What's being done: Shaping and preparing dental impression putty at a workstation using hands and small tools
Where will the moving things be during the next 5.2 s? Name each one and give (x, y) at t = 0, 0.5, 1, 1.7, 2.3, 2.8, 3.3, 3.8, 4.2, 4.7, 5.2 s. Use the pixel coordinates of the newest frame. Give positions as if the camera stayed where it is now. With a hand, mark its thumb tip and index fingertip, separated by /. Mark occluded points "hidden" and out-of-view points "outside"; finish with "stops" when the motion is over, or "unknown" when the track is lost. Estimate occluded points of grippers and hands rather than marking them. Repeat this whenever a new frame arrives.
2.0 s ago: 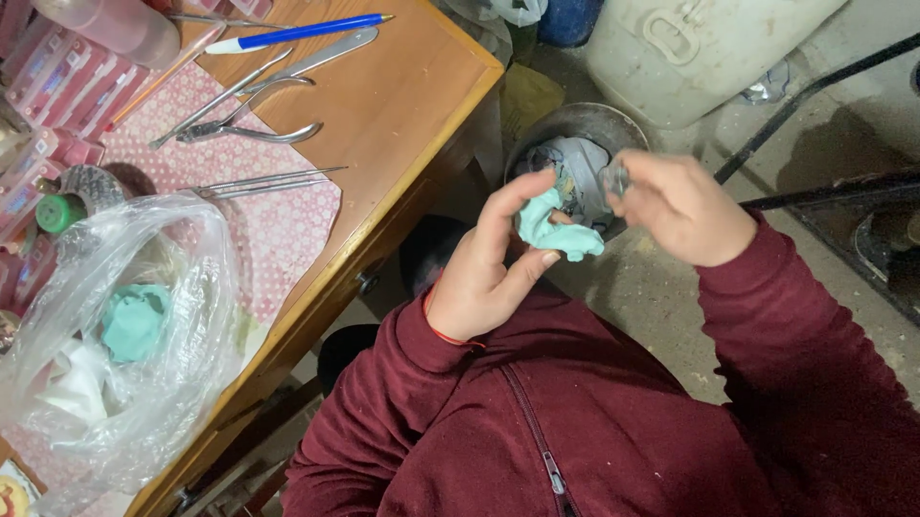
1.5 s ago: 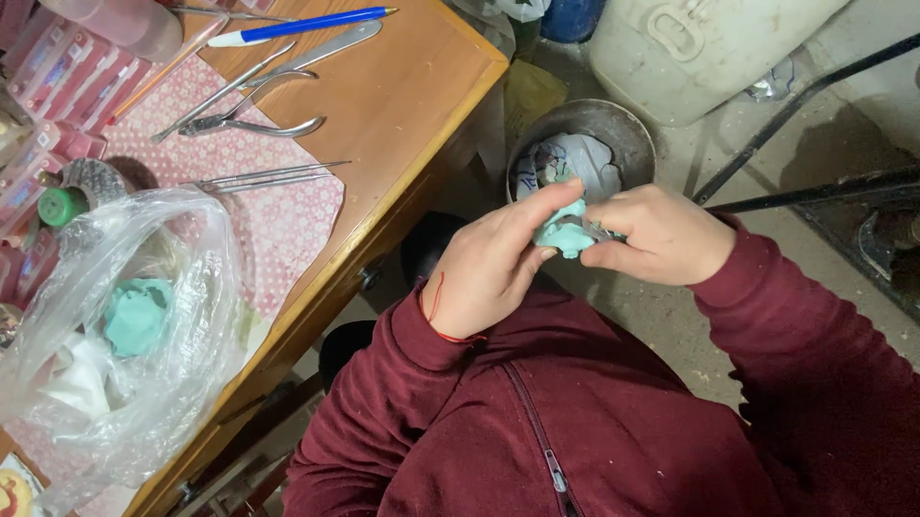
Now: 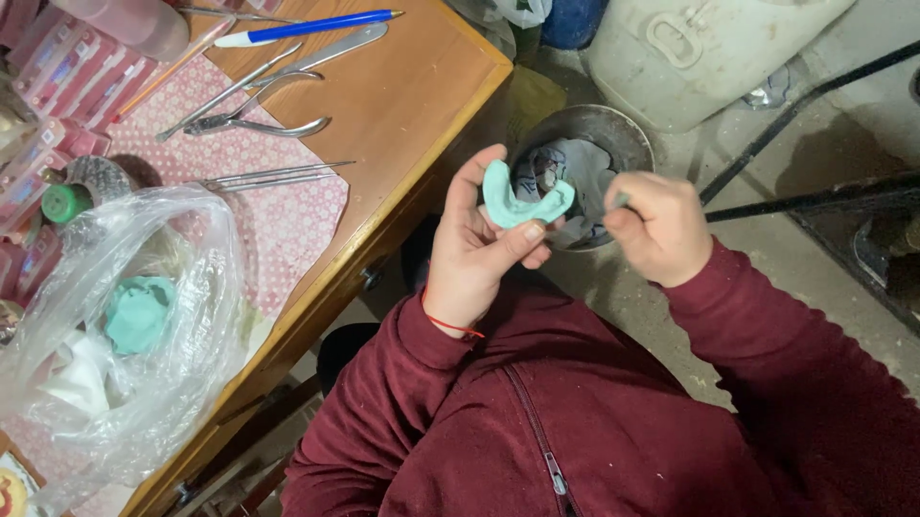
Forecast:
U-shaped mint green dental impression: (523, 205) (544, 228) (547, 238) (550, 237) (549, 230) (546, 226) (543, 223) (549, 233) (550, 231) (539, 220) (525, 194)
yellow-handled utility knife: (622, 203) (634, 170) (650, 220) (621, 212) (617, 204) (617, 203) (612, 204) (616, 211) (615, 212) (610, 209) (633, 142)
left hand: (540, 227)/(503, 153) (543, 249)/(539, 171) (545, 256)/(544, 186) (541, 249)/(545, 197) (543, 236)/(547, 203) (536, 234)/(541, 198) (535, 230)/(538, 197) (539, 238)/(545, 202) (540, 233)/(546, 207) (541, 233)/(535, 189) (520, 224)/(519, 143)
right hand: (602, 211)/(616, 222) (614, 171)/(617, 155) (618, 275)/(631, 209) (575, 279)/(643, 205) (572, 270)/(651, 203) (559, 271)/(660, 202) (555, 264)/(656, 202) (563, 281)/(661, 206) (566, 274)/(657, 208) (565, 256)/(651, 202) (624, 152)/(649, 135)

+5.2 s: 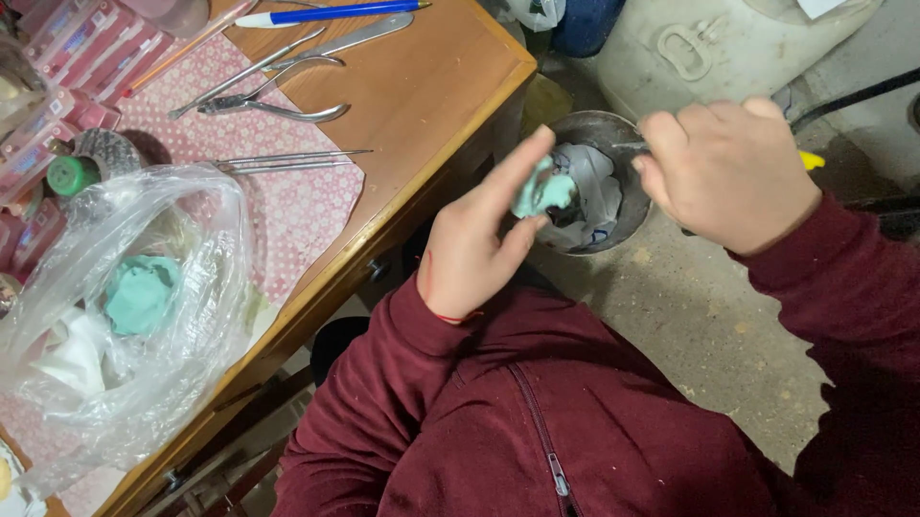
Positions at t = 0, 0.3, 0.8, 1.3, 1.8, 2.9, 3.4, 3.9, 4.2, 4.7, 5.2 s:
U-shaped mint green dental impression: (545, 192) (542, 220) (551, 234) (548, 233) (552, 240) (569, 232) (585, 235) (584, 247) (581, 251) (582, 255) (583, 263)
yellow-handled utility knife: (650, 148) (657, 174) (617, 207) (591, 221) (580, 233) (618, 217) (613, 227) (604, 244) (603, 248) (601, 254) (600, 262)
left hand: (536, 222)/(544, 140) (554, 254)/(546, 154) (554, 265)/(561, 166) (548, 259)/(569, 168) (554, 266)/(571, 183) (575, 261)/(593, 176) (588, 267)/(607, 176) (589, 273)/(612, 189) (583, 273)/(617, 196) (584, 281)/(614, 201) (577, 286)/(616, 211)
right hand: (640, 156)/(666, 141) (617, 192)/(645, 170) (599, 215)/(599, 210) (571, 242)/(589, 239) (568, 249)/(600, 258) (611, 226)/(645, 229) (603, 243)/(630, 249) (599, 255)/(629, 263) (600, 258)/(625, 267) (599, 265)/(627, 273) (597, 274)/(622, 283)

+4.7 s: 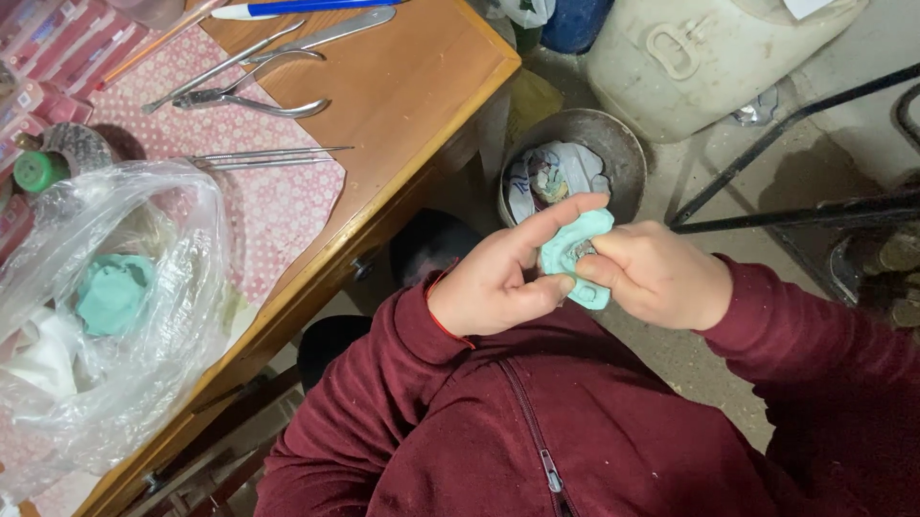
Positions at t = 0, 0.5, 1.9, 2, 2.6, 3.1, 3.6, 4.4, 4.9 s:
U-shaped mint green dental impression: (565, 254) (567, 262) (524, 189) (488, 198) (408, 110) (376, 110) stops
round mint green dental impression: (115, 294) (115, 294) (115, 294) (115, 294) (115, 294) (93, 304) outside (611, 229) (608, 237)
yellow-handled utility knife: (585, 253) (584, 261) (645, 178) (627, 200) (480, 74) (398, 156) (326, 204) (664, 216) (633, 209)
left hand: (567, 280)/(597, 200) (560, 285)/(599, 210) (529, 228)/(516, 142) (515, 227)/(470, 148) (73, 332)/(65, 354) (173, 318)/(58, 297) outside (611, 208)/(635, 200) (607, 215)/(622, 214)
right hand: (583, 264)/(612, 272) (581, 273)/(606, 282) (630, 189)/(628, 154) (591, 198)/(574, 170) (435, 86)/(440, 47) (354, 182)/(342, 124) (302, 216)/(290, 183) (623, 310)/(627, 190) (612, 300)/(609, 214)

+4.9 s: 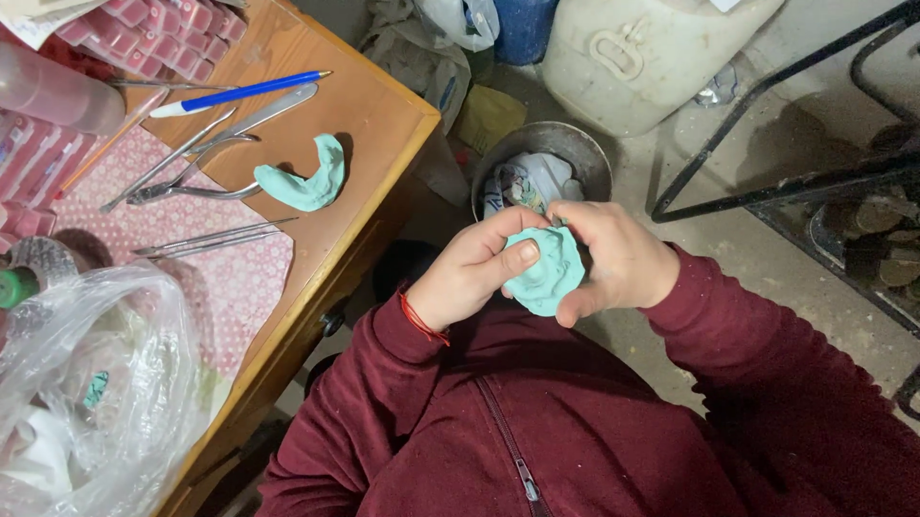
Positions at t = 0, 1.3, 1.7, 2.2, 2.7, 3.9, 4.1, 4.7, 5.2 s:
round mint green dental impression: (543, 270) (511, 284) (515, 277) (521, 279) (513, 274) (490, 253) (494, 256) (488, 248) (486, 240)
yellow-handled utility knife: (571, 234) (549, 282) (554, 275) hidden hidden (525, 251) (531, 242) (521, 243) (533, 237)
left hand: (538, 250)/(555, 244) (509, 265)/(518, 263) (505, 260)/(518, 251) (525, 263)/(531, 244) (517, 257)/(519, 242) (481, 236)/(488, 221) (490, 238)/(497, 223) (481, 233)/(484, 219) (477, 228)/(478, 214)
right hand: (562, 326)/(553, 239) (516, 292)/(536, 300) (527, 324)/(547, 266) (520, 306)/(537, 280) (515, 294)/(543, 282) (502, 262)/(539, 271) (499, 281)/(539, 254) (496, 262)/(527, 266) (519, 229)/(535, 257)

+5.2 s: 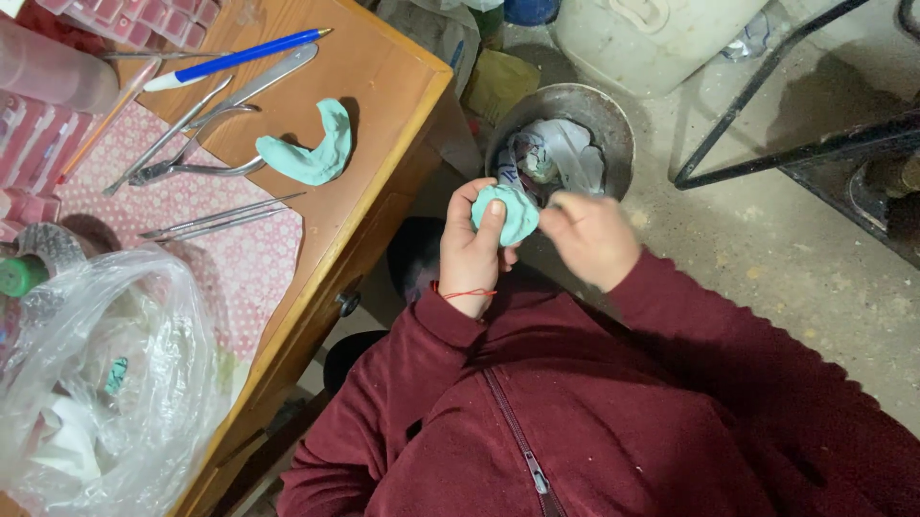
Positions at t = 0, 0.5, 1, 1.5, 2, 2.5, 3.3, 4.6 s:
round mint green dental impression: (505, 214) (534, 243) (536, 251) (530, 259) (533, 260) (529, 271) stops
yellow-handled utility knife: (555, 210) (619, 160) (627, 196) (608, 244) (600, 250) stops
left hand: (495, 201)/(495, 187) (532, 237)/(539, 217) (533, 255)/(537, 221) (537, 268)/(531, 229) (535, 270)/(532, 235) (535, 277)/(534, 245) stops
right hand: (540, 201)/(556, 230) (603, 166)/(615, 145) (625, 204)/(610, 186) (588, 274)/(591, 229) (581, 268)/(585, 233) (577, 276)/(584, 240) (571, 274)/(586, 243) (580, 278)/(591, 233)

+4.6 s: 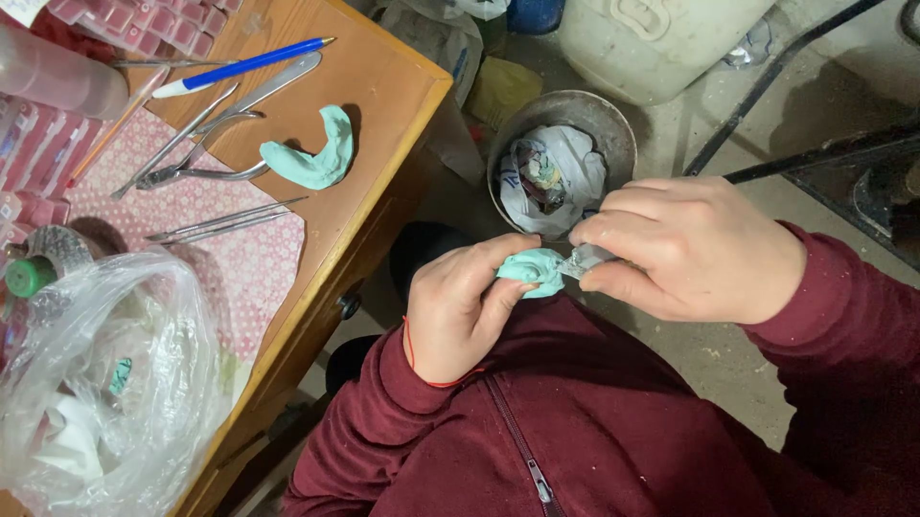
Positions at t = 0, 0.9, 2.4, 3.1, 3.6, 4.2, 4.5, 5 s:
round mint green dental impression: (530, 271) (526, 268) (511, 264) (504, 254) stops
yellow-handled utility knife: (599, 260) (604, 216) (608, 232) (579, 234) (566, 243) (559, 235) (565, 226) (566, 239)
left hand: (532, 279)/(534, 244) (525, 273)/(518, 235) (511, 265)/(507, 253) (510, 257)/(494, 228) (521, 260)/(491, 240) stops
right hand: (578, 280)/(589, 236) (612, 216)/(591, 215) (575, 235)/(548, 182) (571, 257)/(565, 224) (557, 254)/(564, 237) (550, 248)/(565, 243) (549, 244)/(569, 230) (555, 252)/(576, 239)

